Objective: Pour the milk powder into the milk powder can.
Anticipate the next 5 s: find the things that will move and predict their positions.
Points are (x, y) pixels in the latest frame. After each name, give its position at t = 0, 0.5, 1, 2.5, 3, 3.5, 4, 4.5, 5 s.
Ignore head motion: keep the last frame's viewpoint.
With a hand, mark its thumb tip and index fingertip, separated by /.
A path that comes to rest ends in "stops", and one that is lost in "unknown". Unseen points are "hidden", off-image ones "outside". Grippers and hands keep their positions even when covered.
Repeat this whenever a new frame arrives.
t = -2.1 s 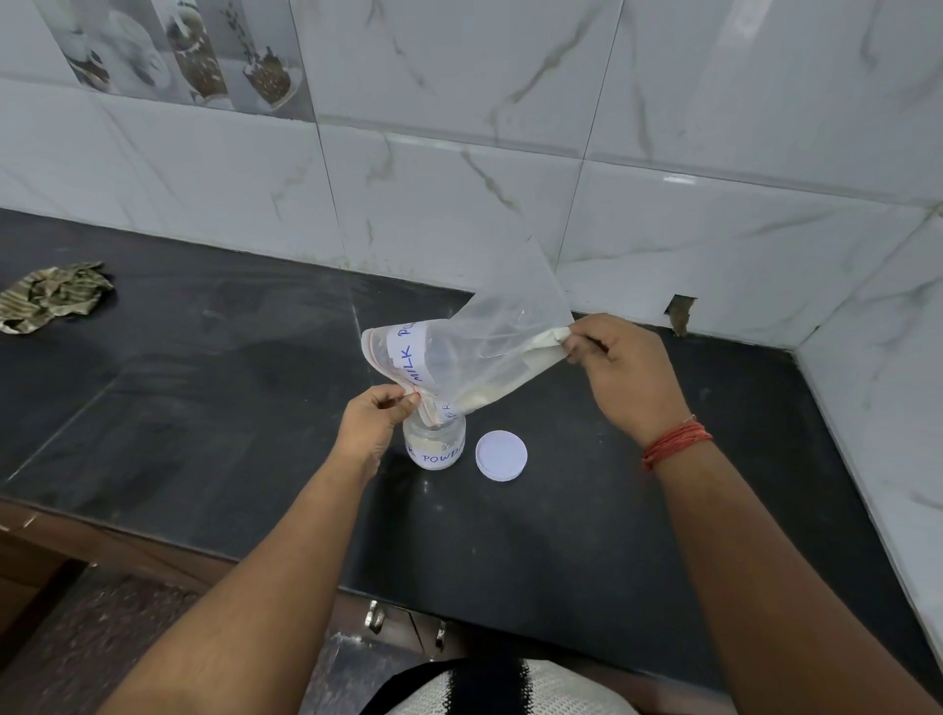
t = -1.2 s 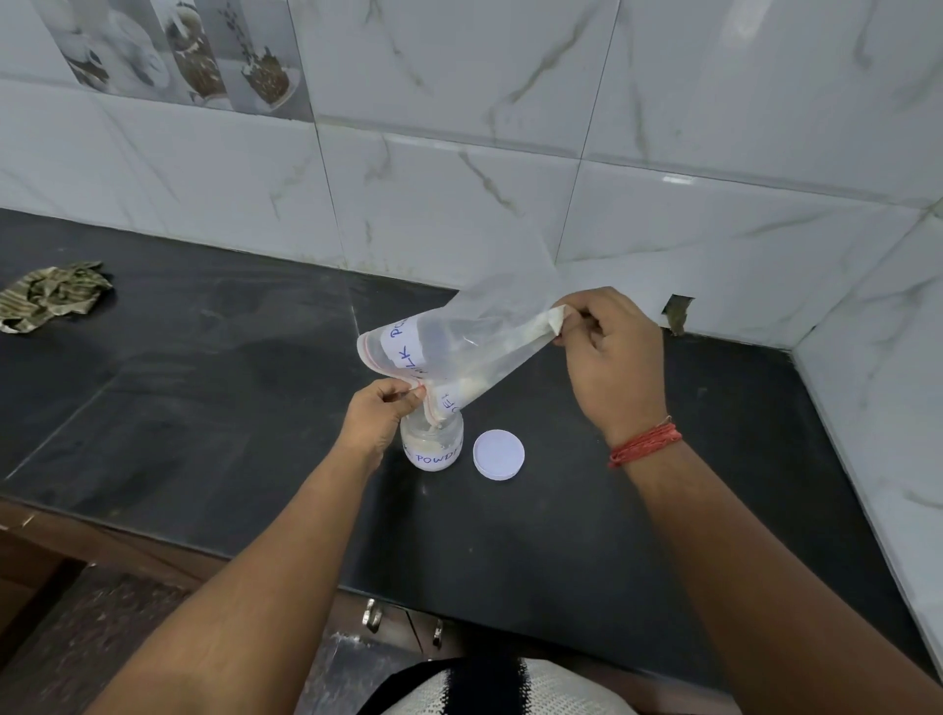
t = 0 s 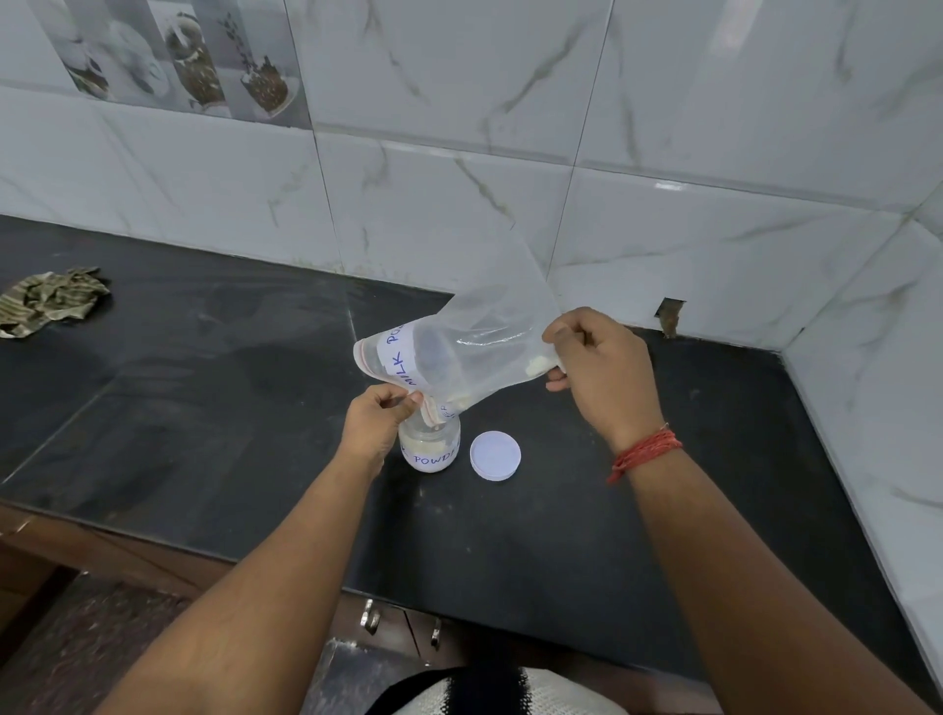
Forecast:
right hand: (567, 332)/(548, 340) (543, 326)/(529, 326) (566, 326)/(555, 332) (550, 320)/(547, 336) (536, 333)/(529, 343) (537, 324)/(540, 340) (531, 329)/(533, 343) (545, 319)/(541, 327) (554, 337)/(544, 345)

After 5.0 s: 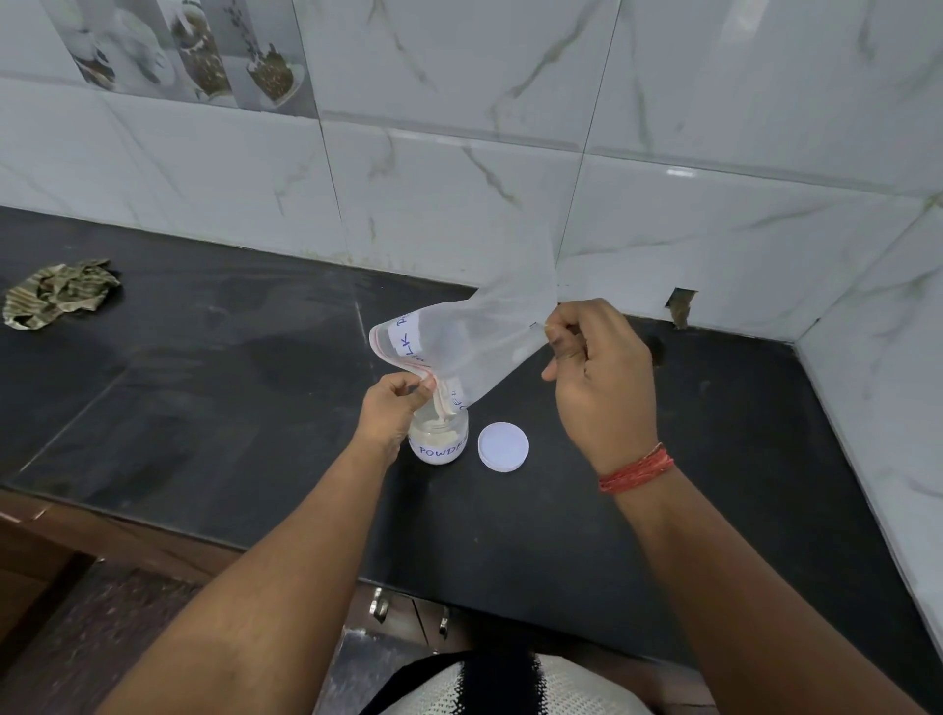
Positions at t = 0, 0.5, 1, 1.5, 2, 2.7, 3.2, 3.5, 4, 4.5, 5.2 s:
clear zip bag labelled milk powder: (473, 329) (472, 330) (470, 332) (466, 334) (457, 337) (453, 334) (542, 373) (585, 369) (642, 357) (669, 344) (662, 343)
left hand: (432, 384)/(429, 383) (432, 385)/(429, 383) (431, 388)/(428, 385) (431, 387)/(425, 383) (431, 386)/(430, 388) (422, 381)/(422, 382) (452, 365)/(451, 365) (505, 344)/(504, 339) (561, 334)/(578, 314) (591, 325)/(606, 283) (541, 341)/(515, 276)
right hand: (563, 325)/(553, 334) (563, 341)/(548, 348) (558, 344)/(547, 346) (552, 347)/(542, 353) (524, 331)/(515, 338) (534, 333)/(525, 342) (643, 415)/(621, 438) (633, 431)/(626, 438) (663, 417)/(660, 411) (678, 403)/(681, 397) (684, 406)/(685, 398)

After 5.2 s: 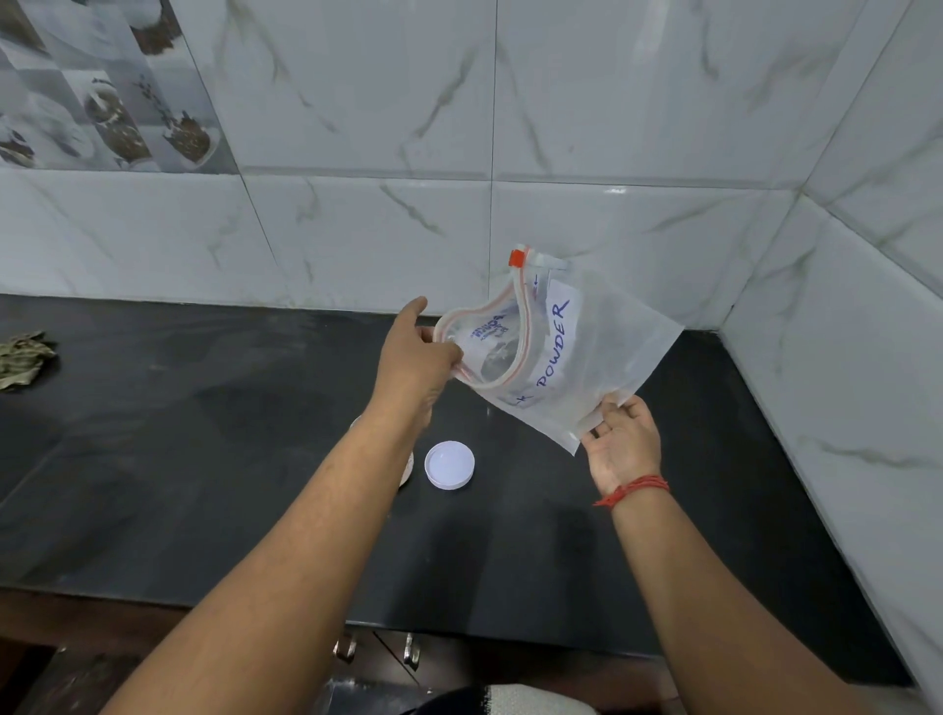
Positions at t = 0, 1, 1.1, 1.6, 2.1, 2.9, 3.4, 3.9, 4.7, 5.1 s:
clear zip bag labelled milk powder: (567, 345) (524, 326) (525, 319) (508, 305) (506, 292) (508, 293) (477, 315) (460, 357) (453, 348) (449, 341)
left hand: (452, 358)/(424, 301) (411, 305)/(411, 315) (408, 300)/(427, 316) (397, 289)/(404, 308) (393, 285)/(396, 322) (394, 298)/(409, 307) (360, 380)/(379, 341) (372, 362)/(385, 347) (376, 349)/(386, 358) (372, 361)/(377, 342)
right hand: (602, 401)/(600, 394) (602, 356)/(599, 353) (601, 355)/(602, 348) (591, 341)/(584, 337) (563, 353)/(553, 346) (568, 355)/(560, 347) (548, 353)/(540, 345) (537, 358)/(531, 350) (534, 362)/(527, 353) (529, 358)/(523, 350)

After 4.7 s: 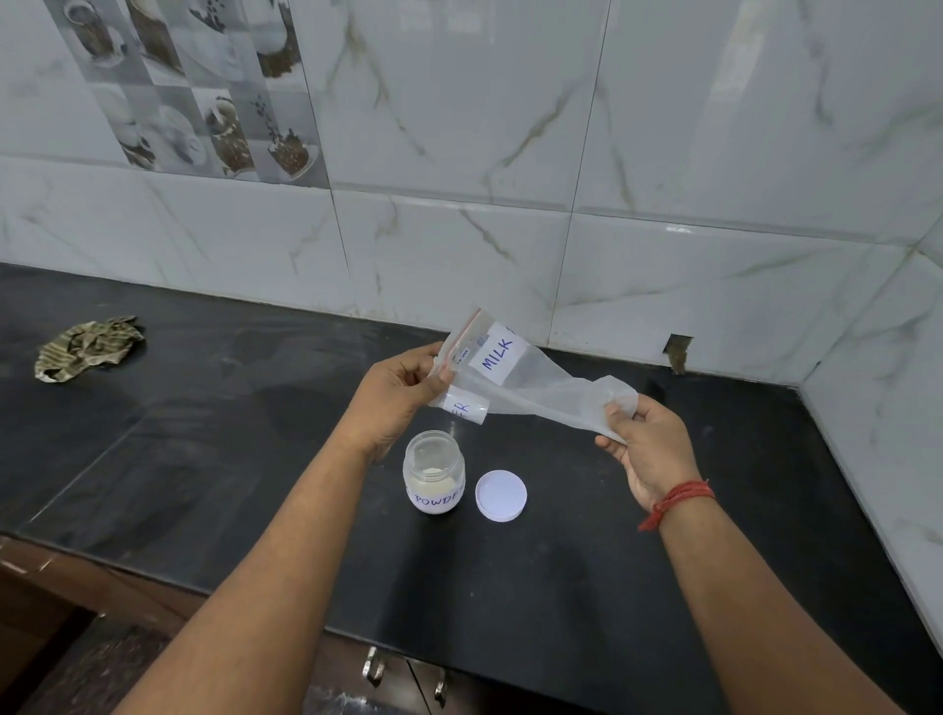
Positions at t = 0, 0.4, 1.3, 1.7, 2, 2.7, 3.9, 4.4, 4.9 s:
clear zip bag labelled milk powder: (528, 379) (524, 372) (510, 375) (445, 375) (436, 380) (439, 376) (441, 379) (497, 373) (565, 449)
left hand: (451, 372)/(461, 382) (445, 383)/(451, 365) (429, 424)/(420, 430) (418, 443)/(412, 434) (420, 448)/(414, 435) (422, 444)/(416, 429) (422, 444)/(417, 433) (424, 422)/(423, 416) (519, 372)/(540, 365)
right hand: (608, 403)/(602, 392) (604, 398)/(599, 389) (584, 369)/(606, 376) (538, 328)/(518, 298) (515, 368)/(483, 312) (515, 346)/(501, 353) (527, 365)/(508, 374) (614, 384)/(600, 392) (631, 473)/(628, 458)

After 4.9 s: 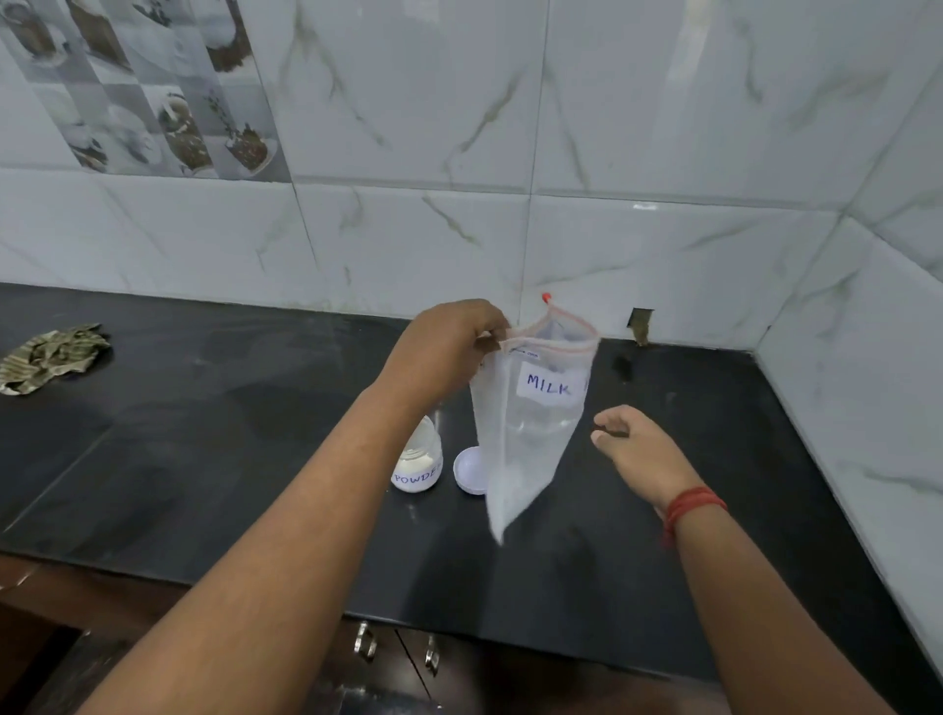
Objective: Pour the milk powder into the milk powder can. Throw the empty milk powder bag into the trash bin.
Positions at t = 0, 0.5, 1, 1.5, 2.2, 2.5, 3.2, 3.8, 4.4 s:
clear zip bag labelled milk powder: (529, 413) (566, 407) (581, 429) (571, 433) (643, 453) (720, 533) outside hidden hidden
left hand: (482, 344)/(501, 336) (527, 343)/(543, 336) (504, 367)/(517, 383) (486, 361)/(498, 386) (571, 376)/(575, 375) (635, 451)/(649, 429) outside unknown
right hand: (594, 433)/(591, 421) (634, 397)/(630, 391) (655, 401)/(649, 398) (669, 383)/(655, 378) (707, 422)/(708, 411) (794, 512)/(798, 506) outside unknown

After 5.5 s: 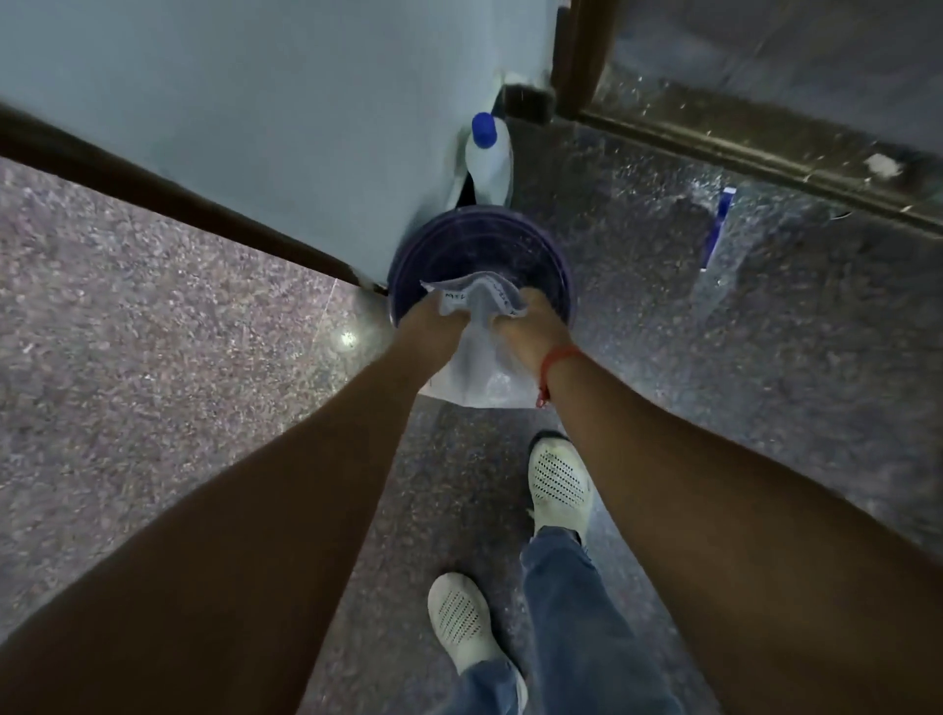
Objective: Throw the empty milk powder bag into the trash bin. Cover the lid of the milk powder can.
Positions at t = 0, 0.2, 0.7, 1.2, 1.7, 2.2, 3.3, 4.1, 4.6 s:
left hand: (464, 310)/(461, 300) (471, 299)/(455, 307) (439, 292)/(443, 312) unknown
right hand: (492, 318)/(508, 297) (498, 310)/(510, 288) (487, 330)/(512, 316) unknown

